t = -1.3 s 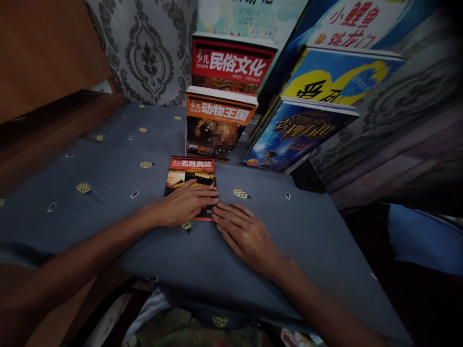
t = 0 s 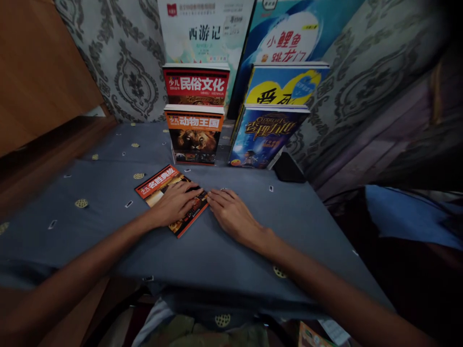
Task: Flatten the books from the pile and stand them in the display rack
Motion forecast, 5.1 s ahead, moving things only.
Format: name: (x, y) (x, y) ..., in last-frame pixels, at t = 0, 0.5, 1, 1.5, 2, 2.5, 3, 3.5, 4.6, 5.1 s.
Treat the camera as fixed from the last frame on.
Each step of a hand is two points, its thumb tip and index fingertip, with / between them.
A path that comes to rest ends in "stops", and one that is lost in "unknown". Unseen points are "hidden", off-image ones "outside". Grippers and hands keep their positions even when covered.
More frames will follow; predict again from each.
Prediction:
red children's book titled 名胜典故: (174, 199) (173, 199) (167, 202) (167, 201) (169, 202) (170, 204) (171, 204) (172, 202) (170, 208) (171, 209)
right hand: (215, 206)/(203, 200) (207, 216)/(202, 200) (204, 202)/(198, 187) (200, 221)/(196, 206) (197, 229)/(196, 207) (202, 228)/(196, 209) (205, 222)/(198, 211) (209, 211)/(202, 203) (215, 203)/(206, 203) (213, 209)/(204, 200)

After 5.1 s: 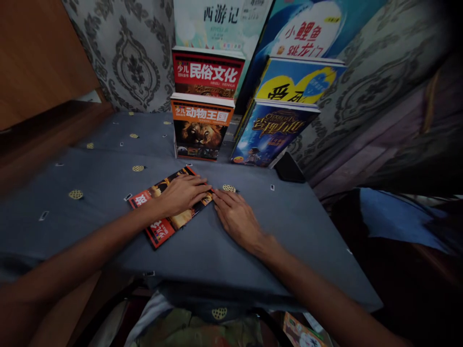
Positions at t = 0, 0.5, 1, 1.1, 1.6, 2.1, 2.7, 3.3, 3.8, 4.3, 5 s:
red children's book titled 名胜典故: (172, 203) (172, 203) (171, 204) (172, 204) (172, 198) (172, 201) (174, 199) (177, 202) (172, 208) (172, 206) (155, 218)
left hand: (206, 194)/(211, 188) (205, 204)/(214, 196) (200, 210)/(213, 205) (200, 212)/(213, 206) (188, 233)/(199, 219) (161, 258)/(173, 241) (157, 261)/(165, 234) (140, 203)/(145, 193) (162, 195)/(163, 184) (204, 188)/(202, 176) (180, 247)/(202, 240)
right hand: (216, 205)/(207, 196) (219, 208)/(208, 196) (219, 210)/(206, 196) (219, 209)/(205, 195) (218, 209)/(206, 198) (217, 208)/(207, 198) (217, 208)/(207, 197) (215, 211)/(207, 201) (210, 227)/(202, 220) (210, 229)/(204, 225) (150, 238)/(144, 219)

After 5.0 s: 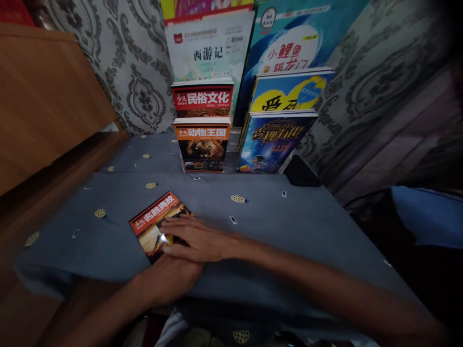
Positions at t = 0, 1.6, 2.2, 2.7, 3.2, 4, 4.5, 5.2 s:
red children's book titled 名胜典故: (166, 232) (179, 229) (190, 195) (187, 199) (185, 197) (194, 184) (198, 166) (197, 155)
left hand: (191, 261)/(213, 253) (150, 193)/(164, 199) (168, 176)/(171, 172) (168, 186)/(171, 181) (163, 186)/(170, 182) (177, 186)/(176, 170) (182, 166)/(181, 157) (184, 159)/(181, 151)
right hand: (161, 252)/(157, 233) (195, 212)/(200, 194) (214, 205)/(208, 195) (214, 211)/(207, 208) (214, 210)/(208, 205) (220, 194)/(215, 180) (221, 174)/(217, 167) (221, 154)/(217, 153)

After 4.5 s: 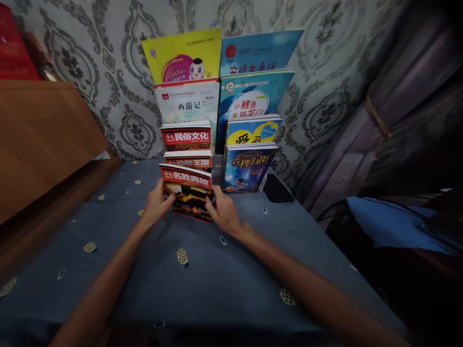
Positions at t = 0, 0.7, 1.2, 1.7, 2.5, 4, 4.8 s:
red children's book titled 名胜典故: (187, 193) (187, 182) (189, 178) (189, 174) (188, 165) stops
left hand: (173, 193)/(172, 184) (175, 186)/(172, 179) (176, 179)/(171, 172) (174, 175)/(169, 165) (173, 170)/(170, 161) stops
right hand: (208, 198)/(204, 193) (207, 181)/(204, 180) (211, 174)/(207, 172) (210, 173)/(207, 172) (210, 167)/(204, 164) stops

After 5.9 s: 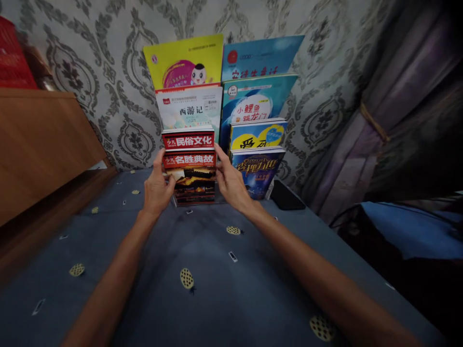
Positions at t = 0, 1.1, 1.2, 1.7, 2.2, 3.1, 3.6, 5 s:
left hand: (175, 175)/(163, 150) (180, 176)/(169, 155) (179, 176)/(168, 155) (175, 176)/(168, 157) (171, 179)/(167, 157) (168, 176)/(162, 156) (172, 174)/(167, 153) (170, 173)/(175, 167)
right hand: (217, 172)/(213, 144) (214, 175)/(211, 151) (214, 175)/(210, 152) (218, 178)/(210, 155) (218, 188)/(214, 174) (211, 188)/(211, 174) (212, 185)/(208, 170) (211, 191)/(214, 191)

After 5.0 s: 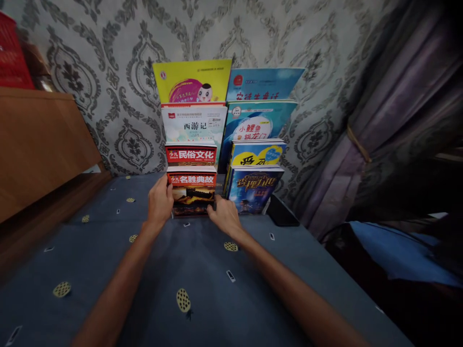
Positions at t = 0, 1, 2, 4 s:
left hand: (170, 185)/(176, 179) (202, 189)/(207, 167) (236, 203)/(231, 181) (184, 201)/(173, 163)
right hand: (210, 204)/(212, 203) (219, 196)/(214, 183) (264, 207)/(266, 190) (221, 195)/(213, 178)

